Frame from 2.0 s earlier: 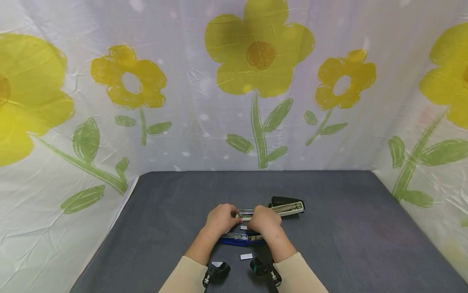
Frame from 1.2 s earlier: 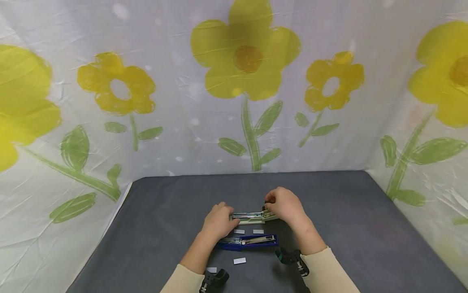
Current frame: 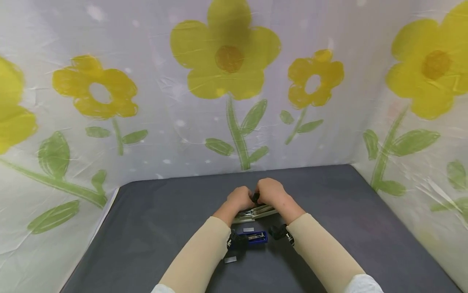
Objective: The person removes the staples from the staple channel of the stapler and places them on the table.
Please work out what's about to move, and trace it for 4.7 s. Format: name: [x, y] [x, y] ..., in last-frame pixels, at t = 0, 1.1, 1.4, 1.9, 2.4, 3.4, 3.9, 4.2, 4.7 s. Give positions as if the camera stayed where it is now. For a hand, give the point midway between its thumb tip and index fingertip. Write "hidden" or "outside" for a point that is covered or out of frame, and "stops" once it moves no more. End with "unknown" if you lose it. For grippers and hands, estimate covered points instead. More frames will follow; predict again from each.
black stapler: [254, 197] [264, 195] [273, 195] [278, 196] stops
right hand: [253, 200] [258, 188] [265, 182] [280, 176] [292, 174] [301, 176] [273, 190] [268, 194] [266, 191]

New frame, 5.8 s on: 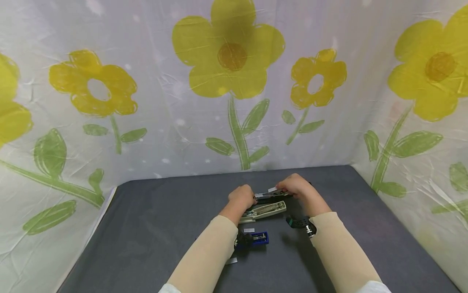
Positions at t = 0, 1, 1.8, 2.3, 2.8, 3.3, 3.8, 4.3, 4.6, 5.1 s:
silver staple strip: [272, 190] [288, 203] hidden hidden hidden hidden hidden hidden hidden hidden
right hand: [274, 189] [288, 203] [289, 201] [277, 189] [263, 190] [262, 193] [259, 192] [261, 189] [264, 187] [266, 189]

